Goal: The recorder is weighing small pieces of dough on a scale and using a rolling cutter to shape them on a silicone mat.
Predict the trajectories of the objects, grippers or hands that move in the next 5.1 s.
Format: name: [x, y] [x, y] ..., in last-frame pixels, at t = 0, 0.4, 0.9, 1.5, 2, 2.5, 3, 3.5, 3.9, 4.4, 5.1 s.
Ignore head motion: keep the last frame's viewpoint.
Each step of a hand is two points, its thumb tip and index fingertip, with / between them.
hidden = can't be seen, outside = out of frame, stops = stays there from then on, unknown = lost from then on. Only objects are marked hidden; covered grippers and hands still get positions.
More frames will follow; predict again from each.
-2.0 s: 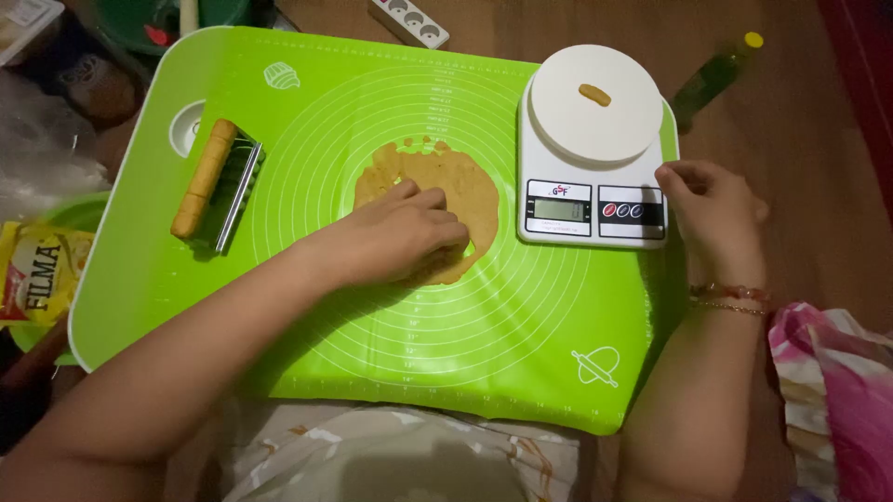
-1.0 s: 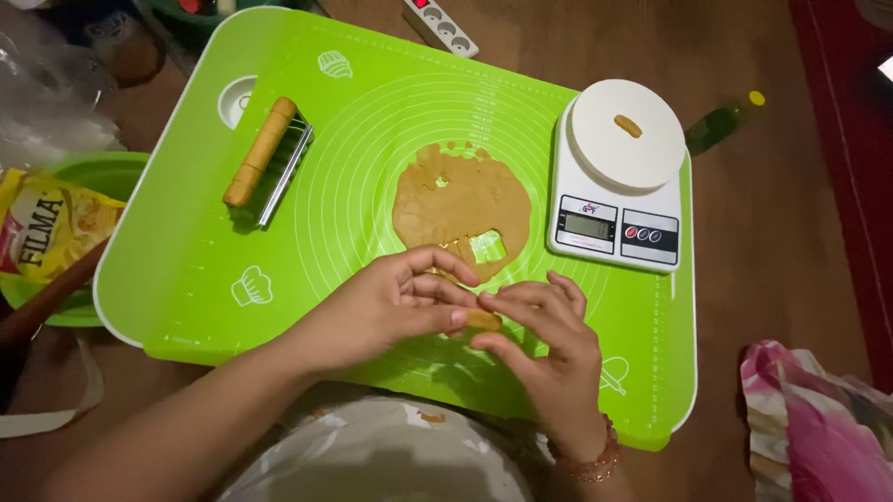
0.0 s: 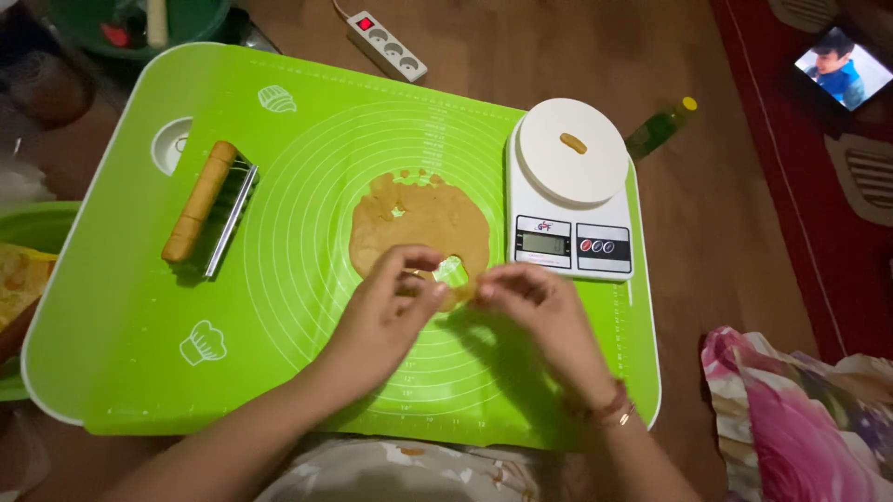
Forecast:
small dough piece: [572, 142] [572, 142] [572, 142] [572, 142] [572, 142] [566, 136] [717, 211] hidden hidden hidden hidden
small dough piece: [462, 294] [573, 156] [573, 156] [573, 156] [573, 156] [573, 156] [573, 156] [573, 156] [563, 159] [680, 227] [659, 201]
left hand: [445, 297]/[443, 273] [352, 296]/[353, 266] [280, 257]/[279, 244] [298, 263]/[302, 255] [301, 270]/[307, 261] [301, 276]/[307, 267] [302, 270]/[309, 263] [302, 273]/[309, 265] [303, 281]/[310, 274] [309, 286]/[316, 279] [313, 284]/[320, 277]
right hand: [488, 293]/[481, 283] [599, 162]/[598, 163] [690, 221]/[683, 221] [669, 216]/[661, 214] [600, 155]/[598, 145] [568, 135]/[576, 119] [735, 210]/[728, 207] [634, 163]/[633, 153] [560, 162]/[570, 156] [686, 229]/[677, 229] [712, 309]/[704, 309]

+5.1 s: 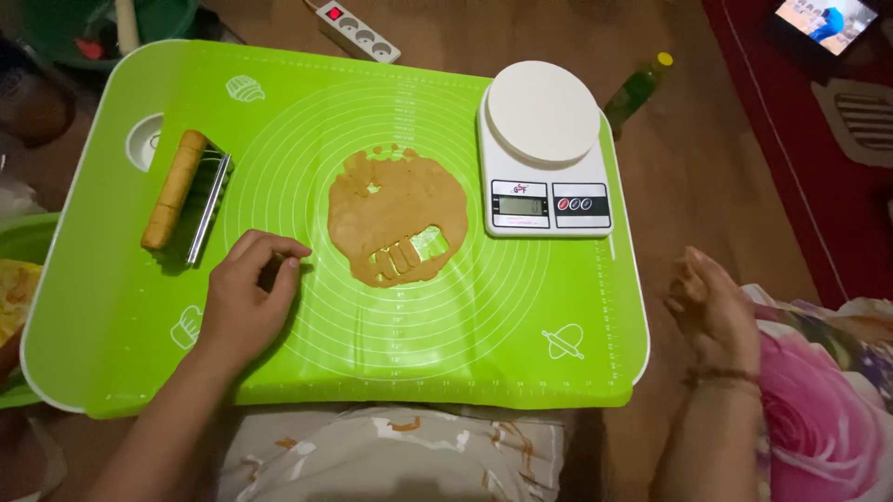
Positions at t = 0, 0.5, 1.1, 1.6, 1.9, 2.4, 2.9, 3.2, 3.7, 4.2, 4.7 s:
small dough piece: [636, 152] [621, 136] [534, 106] [533, 111] [533, 111] [530, 108] [540, 105] stops
right hand: [700, 255]/[691, 256] [637, 124]/[632, 125] [541, 89]/[534, 97] [559, 90]/[559, 74] [585, 83]/[567, 60] [522, 112]/[541, 96] [603, 97]/[605, 91] [646, 210]/[624, 200] [623, 239]/[605, 209] [621, 228]/[595, 212] [617, 222]/[612, 206]

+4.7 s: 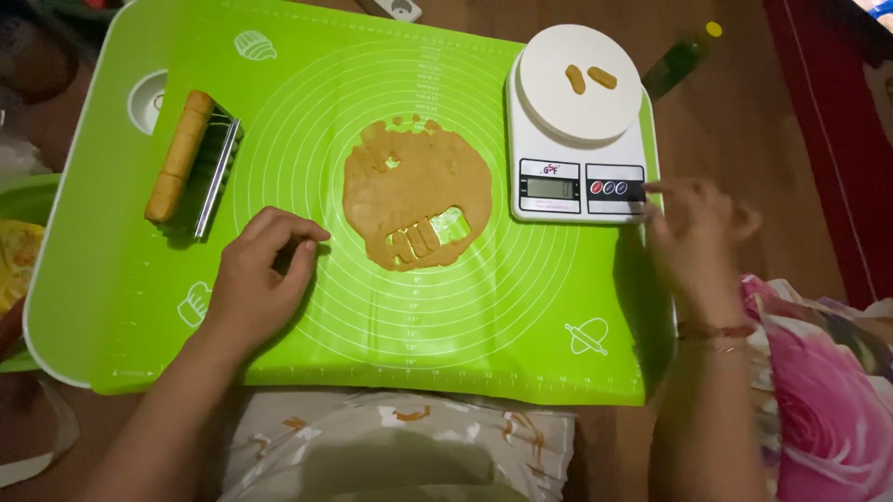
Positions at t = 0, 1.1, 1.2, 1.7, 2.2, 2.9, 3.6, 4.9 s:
small dough piece: [601, 77] [613, 71] [642, 72] [675, 301] [589, 315] [610, 290] [612, 89] [601, 73]
small dough piece: [575, 79] [576, 83] [574, 86] [467, 195] [343, 321] [456, 302] [572, 91] [580, 76]
left hand: [310, 243]/[320, 235] [569, 84]/[590, 66] [564, 80]/[586, 66] [501, 142]/[510, 165] [328, 315]/[359, 313] [444, 298]/[468, 292] [564, 94]/[573, 101] [558, 68]/[571, 42]
right hand: [647, 211]/[644, 193] [609, 81]/[621, 77] [640, 79]/[649, 73] [693, 306]/[680, 286] [597, 325]/[591, 300] [624, 299]/[619, 270] [626, 94]/[619, 67] [643, 221]/[634, 190]

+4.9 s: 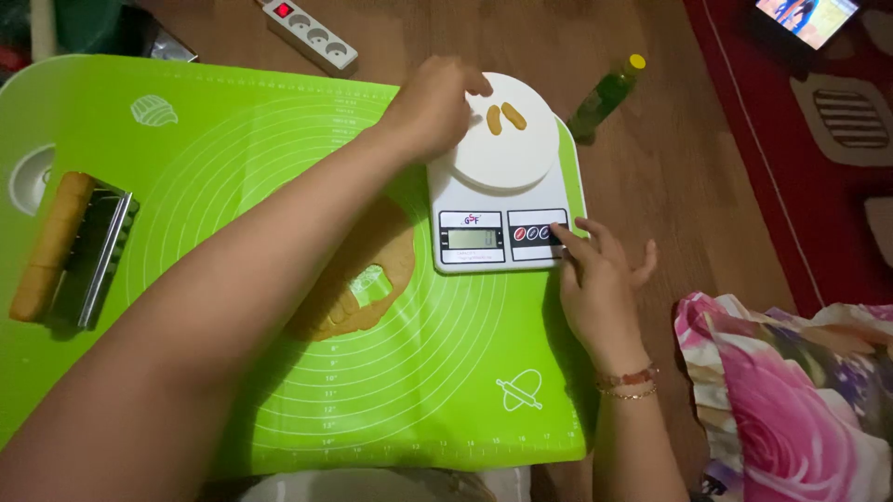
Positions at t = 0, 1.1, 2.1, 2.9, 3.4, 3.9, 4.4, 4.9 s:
small dough piece: [513, 116] [500, 127] [347, 374] [515, 179] [511, 112] stops
small dough piece: [494, 120] [492, 130] [331, 365] [322, 361] [259, 350] [374, 175] [497, 143] [497, 143]
left hand: [470, 113]/[482, 87] [495, 134]/[501, 110] [330, 386]/[350, 358] [297, 367]/[323, 351] [228, 354]/[257, 337] [345, 174]/[362, 179] [423, 80]/[454, 63] [217, 249]/[234, 237]
right hand: [566, 262]/[554, 231] [564, 259]/[561, 231] [349, 422]/[359, 371] [514, 184]/[506, 181] [611, 199]/[589, 198] [559, 343]/[555, 331] [567, 345]/[563, 335] [557, 344]/[553, 335]

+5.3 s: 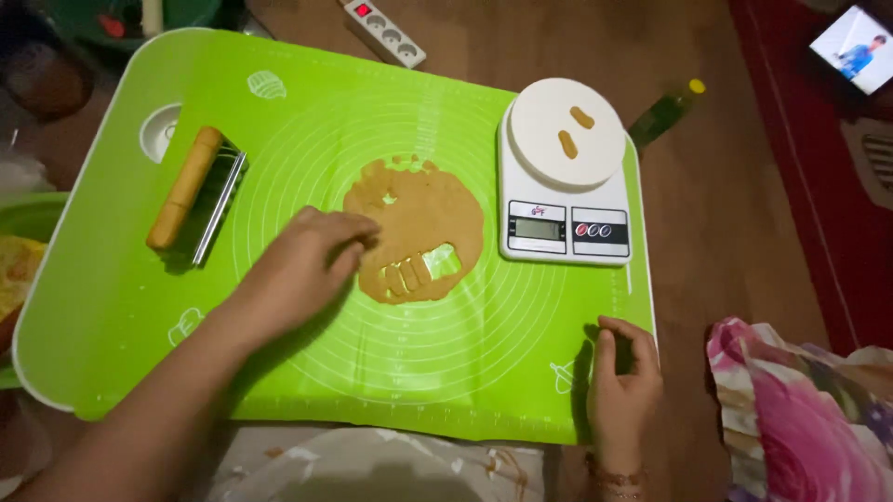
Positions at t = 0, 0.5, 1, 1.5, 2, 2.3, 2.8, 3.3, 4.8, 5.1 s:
small dough piece: [420, 271] hidden hidden hidden [436, 312] [447, 327] [617, 143] [597, 148] stops
left hand: [358, 245]/[371, 225] [417, 283]/[440, 269] [418, 281]/[418, 272] [411, 269]/[417, 261] [429, 303]/[441, 304] [438, 347]/[452, 318] [366, 335]/[387, 314] [342, 313]/[360, 304] [331, 325]/[347, 316] [332, 327]/[348, 318]
right hand: [608, 330]/[608, 321] [612, 331]/[609, 321] [616, 334]/[612, 325] [617, 336]/[612, 327] [494, 350]/[490, 319] [500, 339]/[455, 315] [667, 131]/[628, 125] [839, 217]/[747, 182] [403, 292]/[412, 267] [403, 277]/[415, 255]

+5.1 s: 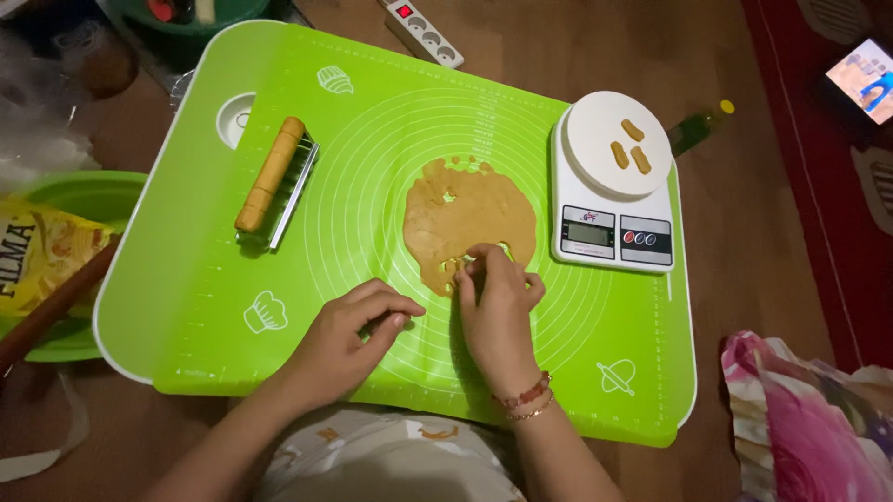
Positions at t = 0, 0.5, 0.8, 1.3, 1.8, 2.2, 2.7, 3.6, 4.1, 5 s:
wooden-handled dough cutter: [276, 183] [276, 183] [276, 183] [276, 183] [276, 183] [276, 183] [288, 155] [476, 231] stops
small dough piece: [467, 265] [516, 224] [609, 104] [585, 126] stops
left hand: [404, 319]/[418, 311] [400, 322]/[415, 314] [396, 321]/[412, 314] [399, 320]/[414, 312] [406, 315]/[419, 308] [451, 293]/[469, 278] [301, 190]/[289, 127] [469, 235]/[479, 208] [478, 235]/[489, 209] [473, 236]/[486, 207]
right hand: [460, 275]/[473, 255] [524, 222]/[532, 187] [616, 103]/[635, 73] [752, 131]/[749, 118] [716, 328]/[703, 319] [624, 333]/[623, 325] [547, 324]/[554, 295] [494, 338]/[517, 302] [501, 334]/[516, 304] [495, 337]/[508, 308]

